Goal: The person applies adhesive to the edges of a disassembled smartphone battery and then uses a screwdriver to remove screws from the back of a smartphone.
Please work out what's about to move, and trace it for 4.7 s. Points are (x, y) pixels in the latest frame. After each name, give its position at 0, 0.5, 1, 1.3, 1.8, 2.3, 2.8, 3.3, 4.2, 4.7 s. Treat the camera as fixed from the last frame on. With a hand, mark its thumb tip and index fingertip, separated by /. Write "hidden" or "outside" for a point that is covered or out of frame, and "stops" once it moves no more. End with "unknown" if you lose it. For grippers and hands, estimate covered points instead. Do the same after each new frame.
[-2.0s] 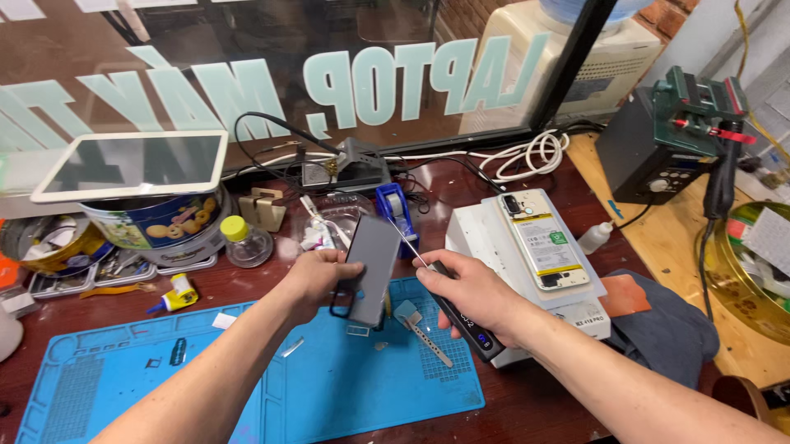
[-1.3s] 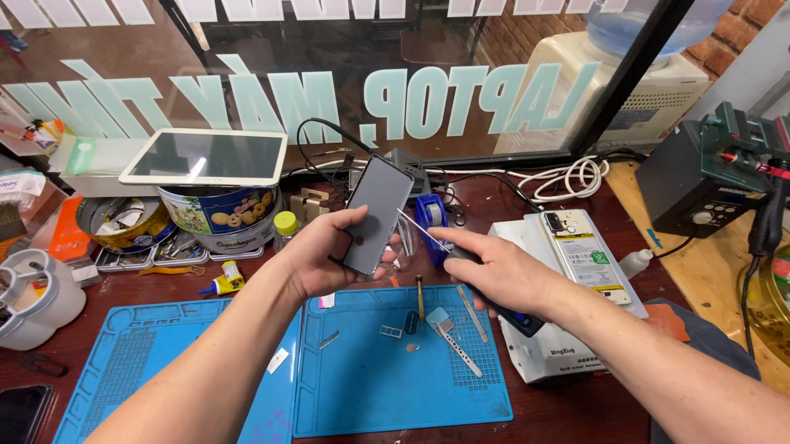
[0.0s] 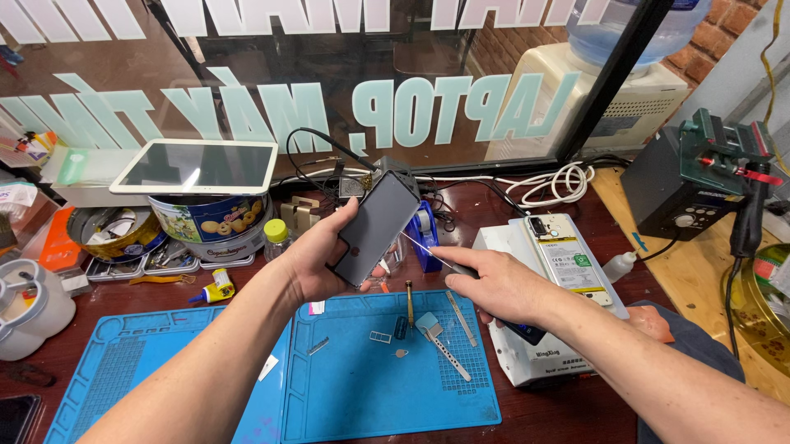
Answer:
gray phone back cover: (375, 229) (375, 230) (376, 231) (379, 233) (379, 231) (379, 230) (380, 230) (379, 228) (371, 218) (362, 218)
black electric screwdriver tool: (486, 295) (485, 298) (483, 304) (483, 304) (482, 308) (479, 311) (479, 313) (478, 316) (476, 327) (475, 333)
left hand: (352, 197)/(386, 229) (354, 196)/(391, 234) (354, 197)/(387, 230) (355, 199)/(389, 231) (356, 197)/(394, 228) (355, 198)/(393, 226) (354, 198)/(387, 230) (353, 197)/(394, 222) (336, 195)/(387, 212) (326, 209)/(382, 211)
right hand: (449, 284)/(430, 250) (445, 290)/(428, 257) (444, 297)/(425, 267) (442, 301)/(421, 268) (442, 304)/(419, 272) (440, 306)/(417, 276) stops

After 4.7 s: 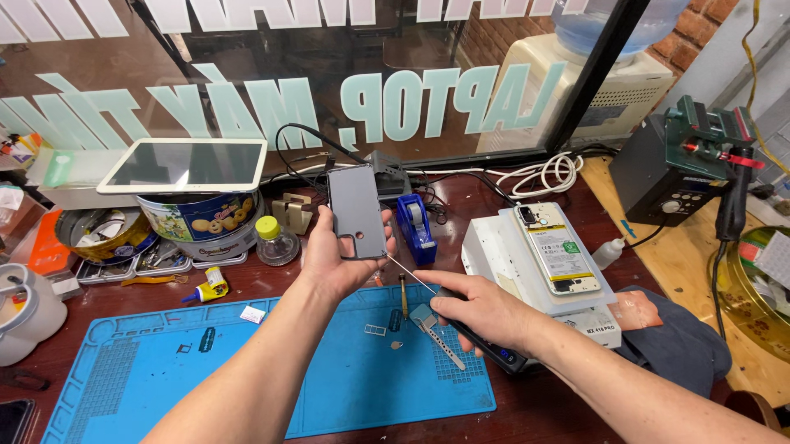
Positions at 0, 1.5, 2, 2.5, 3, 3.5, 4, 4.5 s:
left hand: (320, 206)/(376, 206) (373, 219)/(387, 207) (383, 230)/(388, 209) (379, 219)/(391, 208) (370, 207)/(389, 204) (358, 208)/(390, 206) (359, 205)/(391, 202) (359, 203)/(392, 199)
right hand: (433, 305)/(412, 275) (438, 298)/(427, 269) (443, 302)/(427, 271) (441, 299)/(423, 267) (435, 300)/(419, 267) (436, 295)/(421, 266) (432, 300)/(415, 271) (438, 297)/(421, 266)

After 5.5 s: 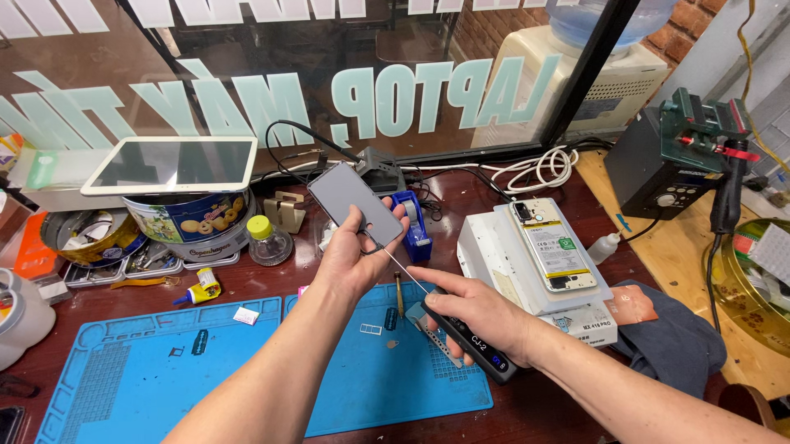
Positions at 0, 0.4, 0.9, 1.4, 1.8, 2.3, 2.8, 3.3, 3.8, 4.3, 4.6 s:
gray phone back cover: (354, 207) (356, 213) (396, 233) (390, 251) (381, 267) (362, 204) (356, 205) (360, 206) (357, 201) (362, 205) (362, 206)
black electric screwdriver tool: (457, 326) (462, 326) (462, 265) (470, 230) (454, 242) (473, 292) (481, 281) (480, 283) stops
left hand: (349, 205)/(385, 201) (352, 208)/(385, 204) (410, 234)/(417, 241) (334, 230)/(361, 229) (346, 266)/(362, 263) (338, 213)/(356, 206) (329, 209)/(345, 205) (333, 209)/(347, 203) (341, 207)/(352, 200) (351, 225)/(357, 212) (351, 225)/(355, 212)
right hand: (429, 301)/(411, 271) (432, 301)/(414, 271) (434, 248)/(451, 219) (439, 232)/(418, 192) (422, 233)/(420, 198) (436, 278)/(418, 236) (444, 262)/(432, 224) (442, 267)/(426, 231) (446, 271)/(431, 236) stops

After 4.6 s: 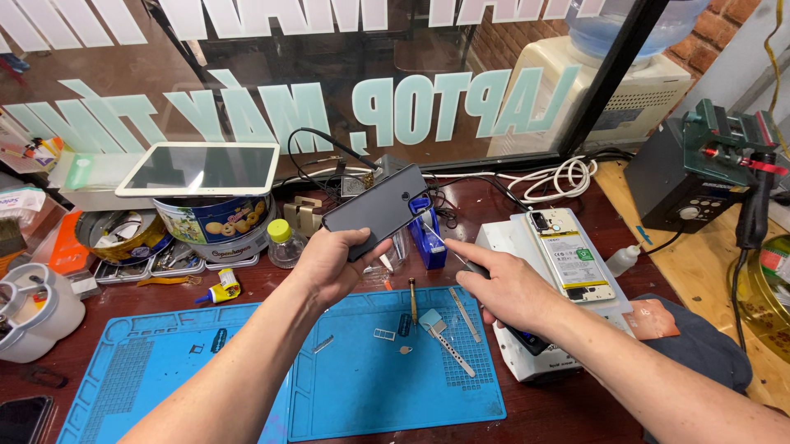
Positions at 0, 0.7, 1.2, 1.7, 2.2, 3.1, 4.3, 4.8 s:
gray phone back cover: (378, 211) (380, 214) (380, 220) (385, 223) (389, 224) (352, 321) stops
black electric screwdriver tool: (495, 296) (494, 296) (496, 298) (495, 305) (493, 314) (464, 334) (471, 336) (520, 354)
left hand: (366, 229)/(371, 216) (369, 232)/(375, 220) (368, 237)/(371, 220) (373, 239)/(375, 223) (374, 239)/(379, 226) (383, 257)/(398, 258) (413, 266)/(418, 266) (437, 293)/(441, 282)
right hand: (458, 277)/(446, 242) (458, 279)/(444, 245) (462, 280)/(449, 246) (458, 284)/(445, 251) (457, 291)/(444, 259) (434, 310)/(419, 284) (448, 316)/(443, 300) (490, 331)/(479, 320)

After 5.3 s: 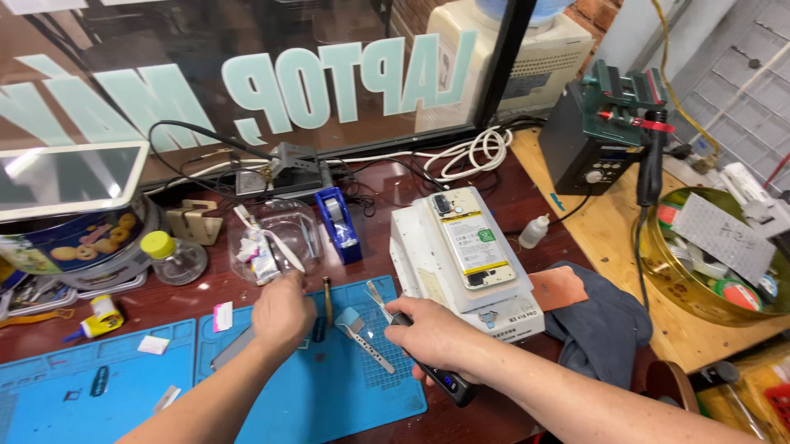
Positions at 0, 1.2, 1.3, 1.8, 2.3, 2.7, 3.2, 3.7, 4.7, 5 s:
gray phone back cover: (247, 342) (262, 218) (269, 217) (252, 192) (255, 199) (257, 199) (255, 200) (256, 203) (266, 204) (268, 208)
black electric screwdriver tool: (422, 350) (330, 240) (332, 245) (391, 270) (403, 266) (396, 273) (395, 276) (396, 278) (399, 283) (403, 285)
left hand: (303, 294)/(304, 282) (235, 222)/(278, 218) (255, 216)/(292, 214) (247, 211)/(259, 196) (245, 218)/(260, 208) (245, 219)/(259, 207) (247, 219)/(263, 212) (248, 220)/(264, 215) (257, 222)/(272, 214) (258, 226)/(272, 218)
right hand: (393, 336)/(388, 310) (311, 192)/(297, 188) (300, 198)/(290, 191) (341, 252)/(330, 207) (354, 249)/(346, 211) (350, 256)/(341, 216) (346, 262)/(335, 224) (348, 266)/(337, 227) (351, 272)/(338, 231) (354, 270)/(343, 231)

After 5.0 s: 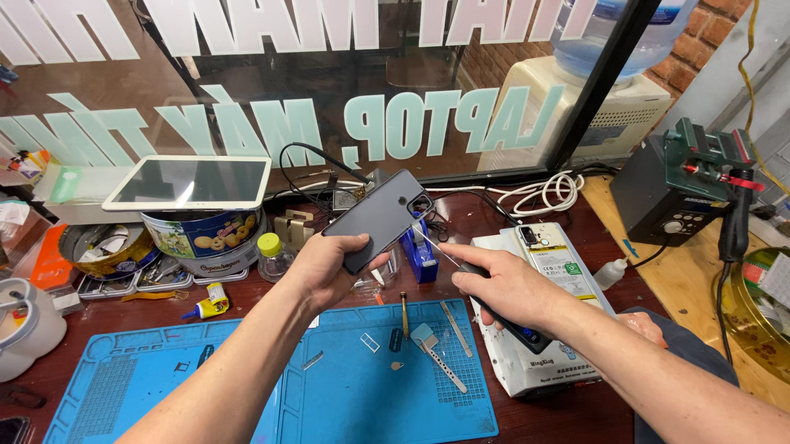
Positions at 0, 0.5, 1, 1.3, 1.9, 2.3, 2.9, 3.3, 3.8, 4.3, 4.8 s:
black electric screwdriver tool: (494, 298) (493, 301) (490, 305) (489, 307) (488, 311) stops
left hand: (363, 235)/(371, 231) (365, 236)/(374, 231) (367, 235)/(375, 231) (369, 236)/(378, 229) (369, 238)/(378, 233) (371, 239)/(380, 233) (372, 240)/(380, 234) (375, 241)/(383, 238) stops
right hand: (453, 280)/(438, 246) (452, 284)/(436, 250) (452, 285)/(434, 249) (449, 287)/(435, 253) (449, 291)/(435, 258) (448, 291)/(434, 261) (450, 292)/(435, 259) (452, 296)/(431, 262) (451, 293)/(434, 262) (448, 297)/(430, 265) (451, 293)/(436, 262)

